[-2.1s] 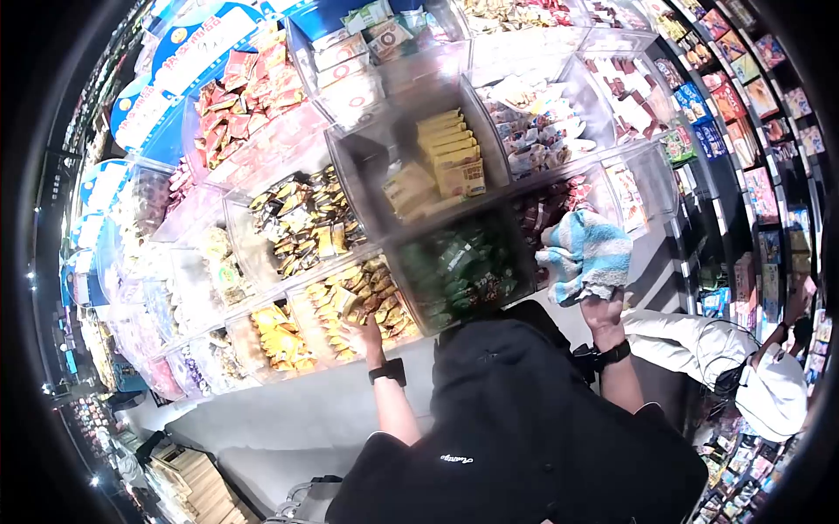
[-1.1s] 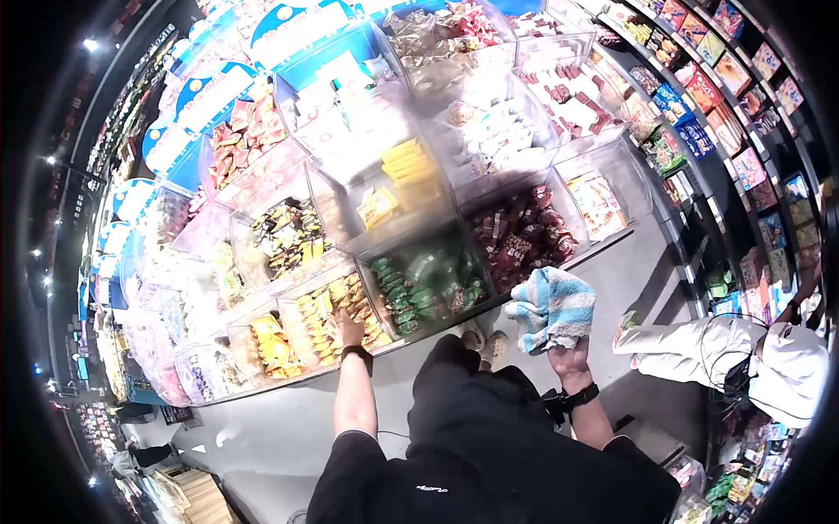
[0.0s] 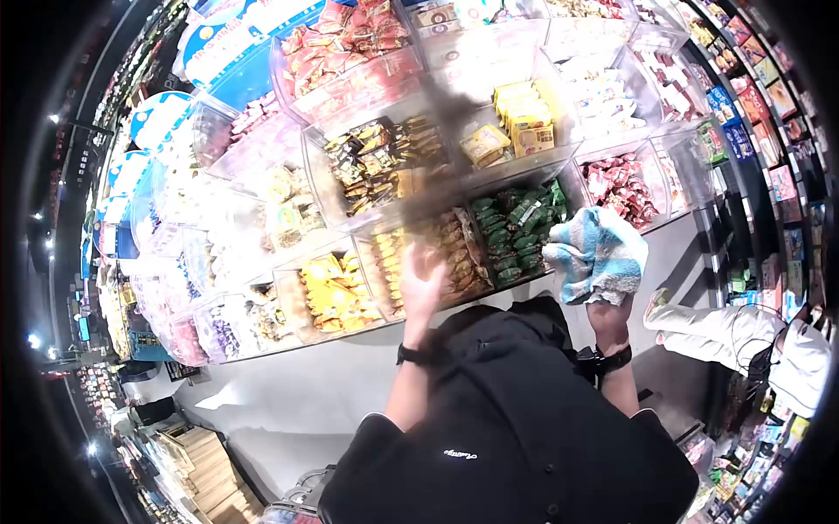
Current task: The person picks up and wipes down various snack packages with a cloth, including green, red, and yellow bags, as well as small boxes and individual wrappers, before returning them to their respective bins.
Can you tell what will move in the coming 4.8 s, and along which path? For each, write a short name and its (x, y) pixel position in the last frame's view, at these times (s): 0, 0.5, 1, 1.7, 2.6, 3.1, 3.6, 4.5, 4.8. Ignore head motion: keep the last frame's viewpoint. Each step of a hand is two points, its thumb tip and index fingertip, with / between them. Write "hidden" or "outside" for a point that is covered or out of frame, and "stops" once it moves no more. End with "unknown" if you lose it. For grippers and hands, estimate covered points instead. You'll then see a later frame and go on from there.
blue and white striped cloth: (598, 255) (523, 241) (554, 246) (564, 259) (600, 292) (603, 298) (602, 294) (534, 245) (539, 247)
yellow snack packet: (426, 258) (499, 241) (512, 233) (516, 240) (422, 245) hidden hidden hidden hidden
left hand: (442, 262)/(422, 244) (499, 262)/(488, 228) (507, 252)/(505, 223) (525, 251)/(521, 220) (442, 252)/(430, 237) (475, 254)/(477, 249) (467, 252)/(473, 252) (506, 260)/(493, 237) (513, 273)/(499, 227)
right hand: (632, 274)/(613, 246) (511, 282)/(517, 253) (544, 271)/(547, 237) (578, 276)/(560, 246) (621, 317)/(614, 303) (626, 323)/(620, 307) (623, 315)/(617, 302) (525, 273)/(537, 247) (545, 256)/(529, 240)

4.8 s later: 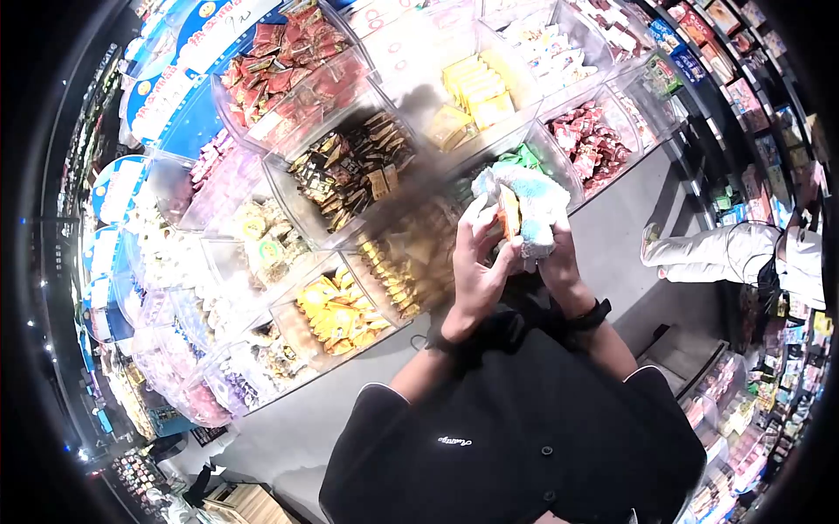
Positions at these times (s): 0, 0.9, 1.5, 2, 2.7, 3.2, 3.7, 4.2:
blue and white striped cloth: (532, 210) (527, 214) (572, 226) (572, 230) (581, 228) (542, 213) (562, 222) (567, 225)
yellow snack packet: (507, 214) (474, 248) hidden hidden hidden hidden hidden hidden
yellow snack packet: hidden hidden hidden hidden (442, 230) (520, 210) (533, 222) (548, 229)
left hand: (516, 242)/(489, 199) (483, 262)/(468, 241) (440, 240)/(440, 233) (456, 273)/(445, 259) (436, 257)/(435, 252) (520, 238)/(512, 223) (534, 244)/(522, 204) (550, 264)/(546, 231)
right hand: (541, 217)/(520, 206) (547, 230)/(544, 209) (596, 231)/(592, 214) (596, 235)/(591, 221) (600, 240)/(598, 223) (541, 233)/(531, 214) (560, 231)/(554, 211) (565, 245)/(568, 228)

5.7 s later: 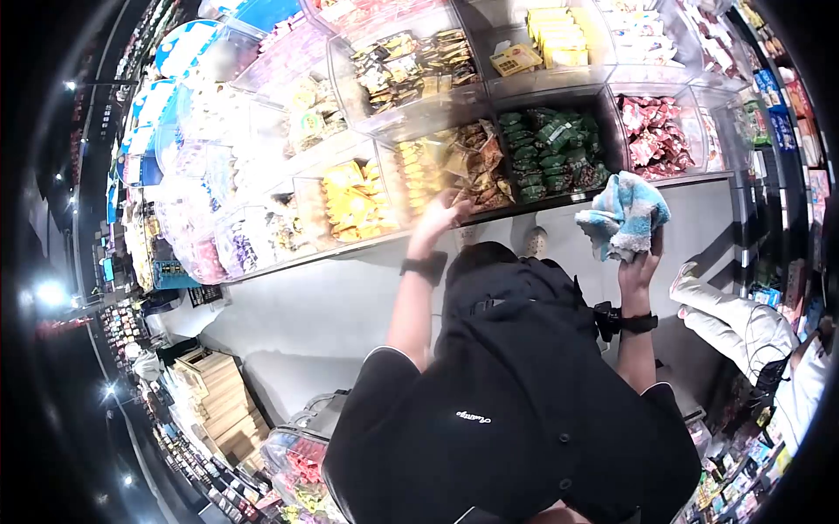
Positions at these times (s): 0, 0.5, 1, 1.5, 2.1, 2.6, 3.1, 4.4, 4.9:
blue and white striped cloth: (624, 216) (561, 213) (547, 245) (546, 249) (529, 238) (426, 185) (442, 195) (460, 179) (399, 178)
yellow snack packet: hidden hidden hidden hidden (411, 143) (389, 180) (396, 169) (394, 161) (379, 188)
left hand: (471, 201)/(467, 196) (434, 191)/(436, 189) (442, 151)/(443, 146) (454, 141)/(455, 141) (402, 144)/(401, 144) (386, 193)/(382, 187) (386, 179)/(383, 150) (371, 156)/(396, 155) (375, 176)/(406, 162)
right hand: (641, 228)/(649, 208) (583, 230)/(585, 215) (564, 262)/(575, 249) (557, 269)/(575, 257) (540, 257)/(559, 240) (427, 191)/(431, 168) (436, 203)/(455, 177) (453, 186)/(471, 165) (412, 202)/(404, 180)

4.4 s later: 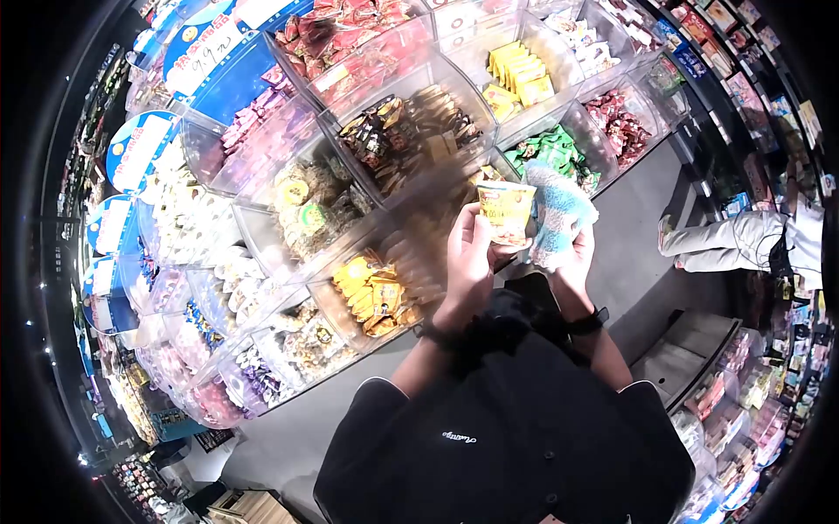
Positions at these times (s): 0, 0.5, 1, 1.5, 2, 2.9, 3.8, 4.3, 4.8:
blue and white striped cloth: (558, 214) (512, 229) (510, 218) (572, 230) (589, 249) (588, 230) (529, 220) (561, 225) (540, 225)
yellow snack packet: (505, 214) (489, 247) (488, 226) (460, 229) hidden hidden hidden hidden hidden
black snack packet: hidden hidden hidden hidden hidden (474, 189) (502, 210) (526, 223) (515, 218)
left hand: (483, 214)/(499, 208) (487, 234)/(502, 214) (484, 222)/(506, 216) (465, 240)/(454, 216) (442, 138)/(428, 131) (467, 198)/(469, 161) (512, 234)/(508, 204) (510, 236)/(514, 216) (522, 244)/(515, 211)
right hand: (559, 221)/(561, 198) (531, 248)/(524, 228) (525, 231)/(522, 211) (586, 230)/(588, 215) (602, 253)/(605, 241) (602, 250)/(607, 232) (538, 239)/(533, 218) (564, 230)/(560, 211) (545, 244)/(544, 223)

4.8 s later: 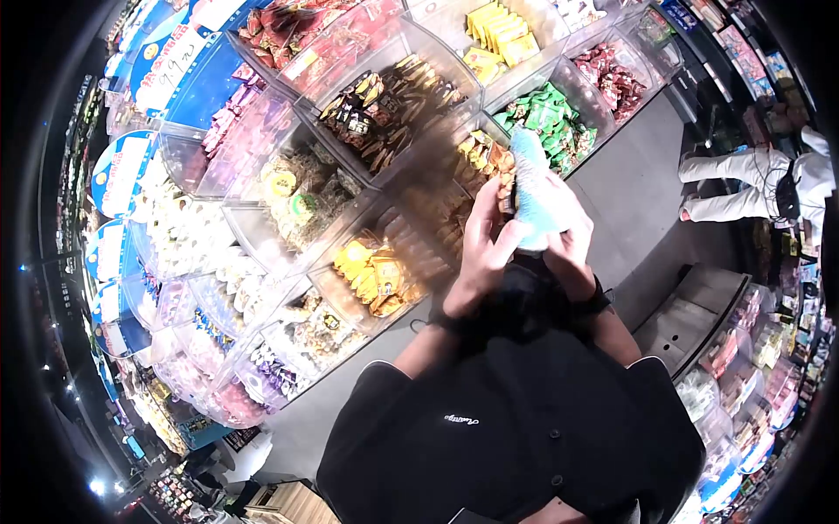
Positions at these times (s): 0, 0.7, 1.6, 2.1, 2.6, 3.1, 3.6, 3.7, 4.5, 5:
blue and white striped cloth: (535, 191) (512, 189) (588, 187) (611, 177) (595, 167) (562, 194) (520, 227) (507, 236) (415, 267) (386, 252)
black snack packet: (506, 186) (484, 179) (384, 111) hidden hidden hidden hidden hidden hidden hidden
orange snack packet: hidden hidden hidden hidden hidden hidden hidden (350, 275) (354, 304) (365, 292)
left hand: (516, 214)/(506, 178) (469, 181)/(493, 154) (397, 128)/(385, 115) (411, 119)/(392, 111) (412, 277)/(404, 273) (388, 267)/(369, 267) (386, 276)/(378, 269) (371, 275)/(362, 265) (355, 309)/(333, 290) (382, 299)/(361, 272)
right hand: (542, 211)/(538, 188) (535, 215)/(512, 198) (603, 196)/(603, 179) (627, 182)/(622, 170) (620, 156)/(594, 151) unknown

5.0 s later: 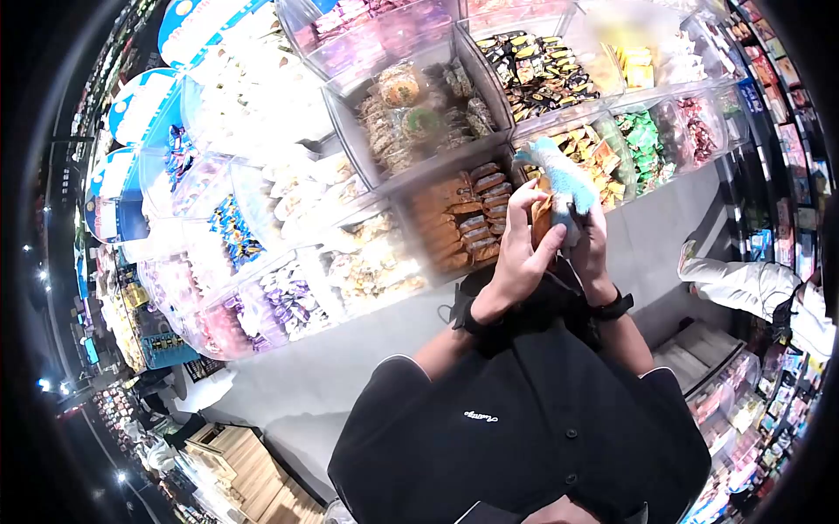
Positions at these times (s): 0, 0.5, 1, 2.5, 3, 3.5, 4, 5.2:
blue and white striped cloth: (561, 186) (561, 198) (621, 230) (605, 221) (589, 189) (598, 187) (617, 201) (606, 197)
orange snack packet: (540, 216) (540, 227) (454, 200) hidden hidden hidden hidden hidden
round snack pack with green label: (419, 124) (419, 124) (419, 124) (552, 199) (547, 193) (561, 191) (563, 194) (550, 184)
left hand: (559, 228)/(542, 194) (562, 261)/(551, 214) (470, 205)/(453, 190) (548, 184)/(524, 155) (531, 192)/(579, 185) (587, 205)/(579, 169) (575, 201)/(529, 148) (545, 197)/(532, 168)
right hand: (568, 214)/(560, 193) (578, 219)/(568, 196) (644, 243)/(639, 226) (613, 229)/(606, 200) (590, 216)/(593, 181) (598, 211)/(602, 180) (622, 212)/(618, 192) (621, 205)/(622, 186)

